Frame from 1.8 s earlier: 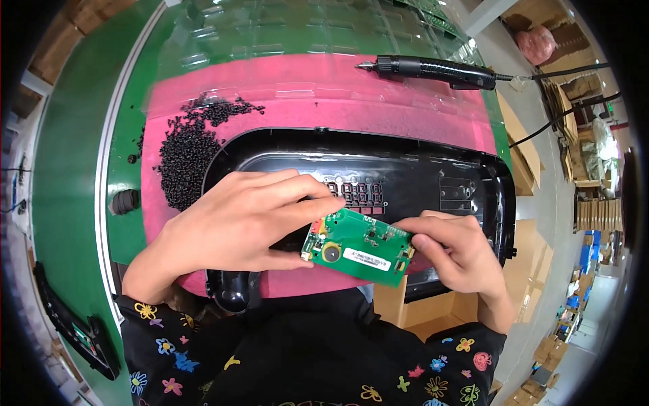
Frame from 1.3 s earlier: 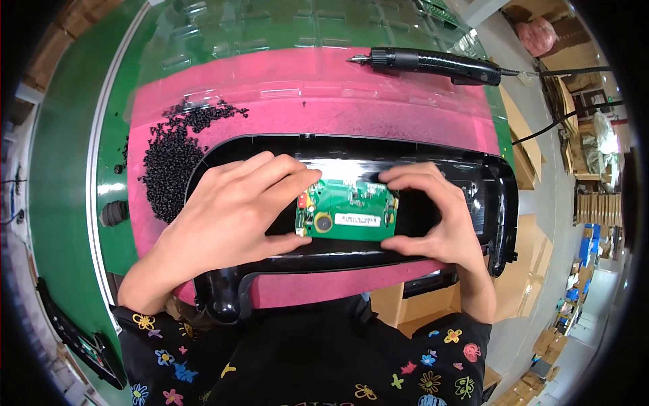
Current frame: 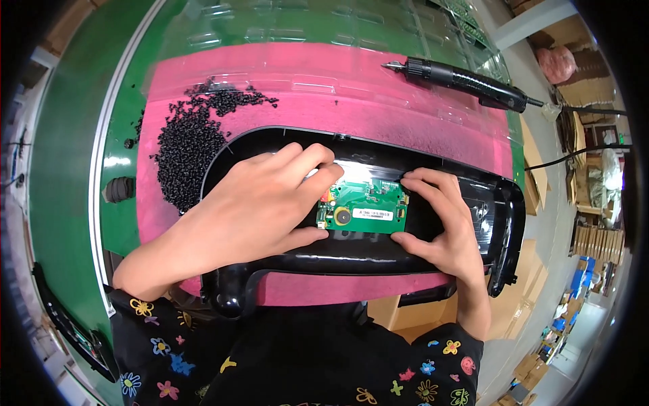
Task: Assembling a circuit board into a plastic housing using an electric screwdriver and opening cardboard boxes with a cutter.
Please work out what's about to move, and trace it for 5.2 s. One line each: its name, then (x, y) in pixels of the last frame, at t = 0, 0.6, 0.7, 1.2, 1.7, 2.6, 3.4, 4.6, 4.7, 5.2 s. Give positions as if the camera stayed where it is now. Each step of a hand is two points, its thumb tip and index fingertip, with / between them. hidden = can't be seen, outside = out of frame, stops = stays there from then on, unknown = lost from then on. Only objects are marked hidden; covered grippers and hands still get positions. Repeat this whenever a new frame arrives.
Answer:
green circuit board: (363, 206) (367, 199) (365, 197) (361, 184) stops
black electric screwdriver: (464, 82) (462, 80) (462, 76) (510, 147) (470, 177) (468, 176) (494, 203) (514, 184) (515, 181) (508, 164)
left hand: (311, 228)/(337, 171) (336, 210)/(331, 150) (335, 206)/(328, 148) (315, 179)/(306, 178) (337, 226)/(334, 185) (326, 219)/(316, 198) (319, 198)/(315, 188) (322, 195)/(305, 188) (322, 195)/(307, 189) (317, 205)/(314, 195)
right hand: (405, 234)/(410, 186) (454, 75)/(461, 78) (451, 58)/(456, 65) (574, 97)/(542, 66) (551, 155)/(523, 111) (541, 146)/(515, 115) (584, 217)/(581, 175) (549, 183)/(541, 133) (544, 178)/(536, 129) (509, 149)/(502, 116)

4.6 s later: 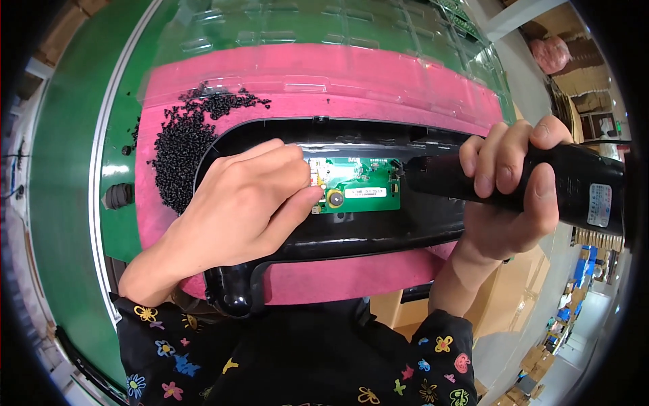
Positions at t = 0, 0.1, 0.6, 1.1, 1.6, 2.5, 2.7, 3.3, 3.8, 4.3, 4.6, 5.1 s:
black electric screwdriver: (512, 180) (513, 176) (505, 158) (502, 161) (476, 214) (431, 167) (407, 134) (453, 177) (459, 202) (457, 217) (447, 205) (389, 244)
left hand: (314, 197)/(297, 191) (315, 198)/(298, 192) (310, 208)/(306, 198) (314, 203)/(308, 194) (327, 212)/(323, 196) (306, 164)/(285, 169) (301, 170)/(294, 163) (305, 189)/(297, 177) (323, 216)/(320, 196) (311, 188)/(305, 181) (308, 174)/(304, 165) (312, 180)/(301, 175)
right hand: (549, 178)/(539, 124) (543, 172)/(533, 120) (505, 142)/(497, 107) (492, 131)/(493, 101) (568, 243)/(569, 192) (428, 166)/(442, 105) (377, 130)/(380, 74) (526, 163)/(501, 135) (572, 206)/(554, 169) (548, 231)/(531, 172) (493, 207)/(467, 152) (336, 298)/(359, 203)

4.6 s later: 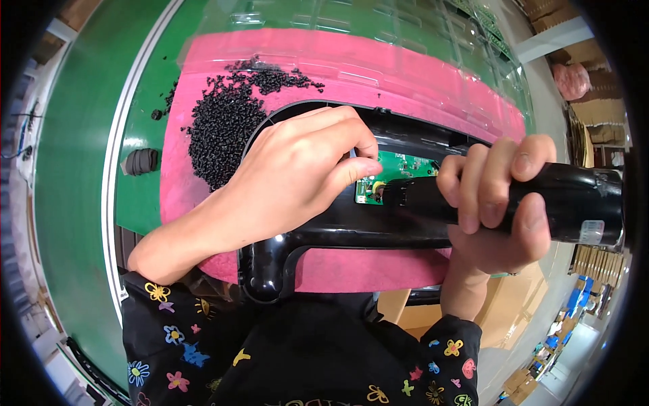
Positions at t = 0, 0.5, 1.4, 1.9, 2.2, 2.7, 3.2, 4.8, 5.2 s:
black electric screwdriver: (507, 201) (503, 209) (513, 210) (537, 227) (540, 210) (537, 211) (539, 211) (540, 214) (500, 121)
left hand: (362, 162)/(360, 152) (365, 168)/(355, 162) (368, 195)/(368, 181) (362, 202)/(373, 181) (361, 201)/(372, 184) (360, 203)/(365, 189) (361, 205)/(366, 191) (350, 167)/(364, 153) (322, 132)/(339, 109)
right hand: (543, 206)/(525, 160) (432, 273)/(454, 187) (597, 241)/(589, 189) (610, 275)/(612, 200) (612, 234)/(601, 166) (602, 251)/(588, 157) (593, 270)/(584, 186) (589, 287)/(577, 203) (563, 131)/(546, 117)

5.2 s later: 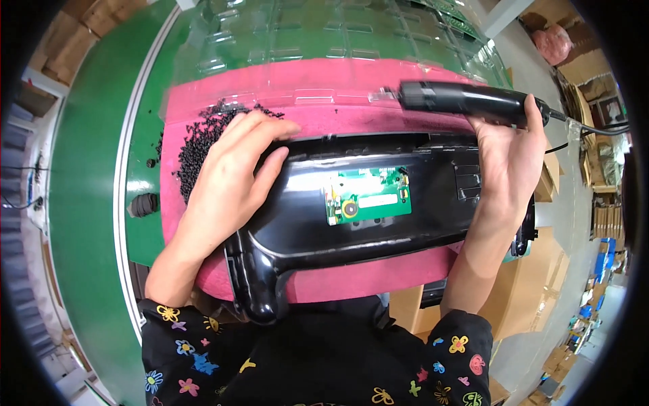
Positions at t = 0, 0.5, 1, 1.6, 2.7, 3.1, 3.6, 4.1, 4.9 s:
green circuit board: (368, 196) (368, 196) (295, 221) hidden hidden (78, 264) stops
black plastic housing: (367, 198) (381, 194) (414, 127) hidden hidden (79, 261) stops
black electric screwdriver: (469, 101) (434, 70) (437, 67) stops
black plastic housing: hidden (474, 289) (474, 289) (440, 276) (508, 243) (465, 199) (393, 196) (391, 200) (377, 194)
green circuit board: hidden hidden hidden hidden hidden hidden (455, 11) (453, 24) (412, 57)
left hand: (282, 155)/(291, 132) (287, 163)/(270, 156) (141, 224)/(131, 193) (39, 239)/(40, 233) (73, 176)/(74, 149) (308, 194)/(313, 143) (319, 155)/(314, 143) (318, 157)/(316, 143) (313, 145)/(326, 73)
right hand: (528, 91)/(508, 83) (498, 74)/(517, 74) (548, 285)/(568, 302) (406, 280)/(417, 290) (460, 289)/(467, 292) (517, 273)/(522, 270) (475, 67)/(473, 48) (473, 58)/(464, 41) (450, 48)/(432, 32)

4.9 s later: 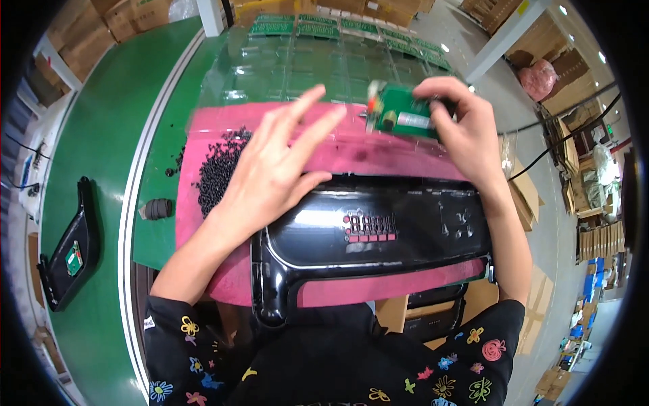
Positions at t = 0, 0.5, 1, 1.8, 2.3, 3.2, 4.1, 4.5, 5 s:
black electric screwdriver: (428, 113) (428, 113) (428, 113) (428, 113) (428, 113) (428, 113) (418, 112) (460, 115) (419, 172)
green circuit board: (406, 111) (386, 190) (375, 251) (364, 218) (362, 215) (357, 215) (355, 220) stops
left hand: (318, 178)/(339, 119) (327, 212)/(357, 164) (315, 262)/(353, 223) (320, 236)/(344, 195) (318, 235)/(344, 192) (315, 235)/(336, 192) (244, 147)/(242, 136) (247, 141)/(248, 133) (323, 203)/(327, 192)
right hand: (436, 102)/(423, 89) (425, 175)/(430, 156) (414, 274)/(421, 217) (397, 240)/(403, 202) unknown

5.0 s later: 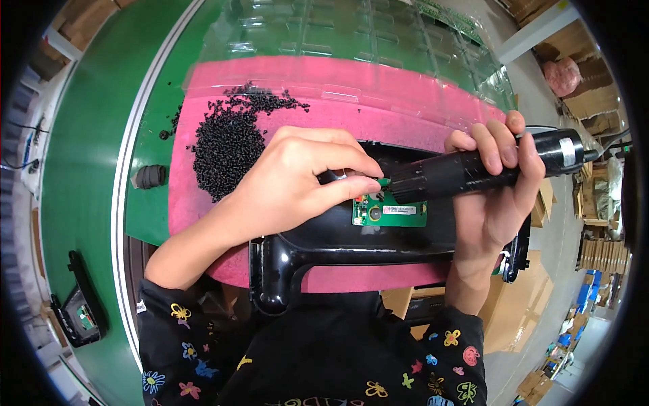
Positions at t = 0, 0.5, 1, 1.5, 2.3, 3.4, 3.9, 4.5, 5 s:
black electric screwdriver: (482, 166) (509, 207) (507, 217) (493, 221) (537, 240) (540, 193) (503, 179) (504, 249) (503, 246)
left hand: (364, 188)/(370, 175) (372, 194)/(375, 186) (368, 194)/(369, 188) (361, 203)/(364, 189) (361, 238)/(378, 205) (354, 243)/(367, 217) (359, 244)/(374, 222) (388, 245)/(384, 243) (374, 230)/(380, 217)
right hand: (532, 136)/(522, 127) (572, 213)/(567, 189) (571, 231)/(571, 208) (557, 248)/(559, 211) (556, 253)/(571, 212) (495, 185)/(510, 157) (516, 167)/(522, 141) (560, 268)/(565, 236) (556, 268)/(560, 238)

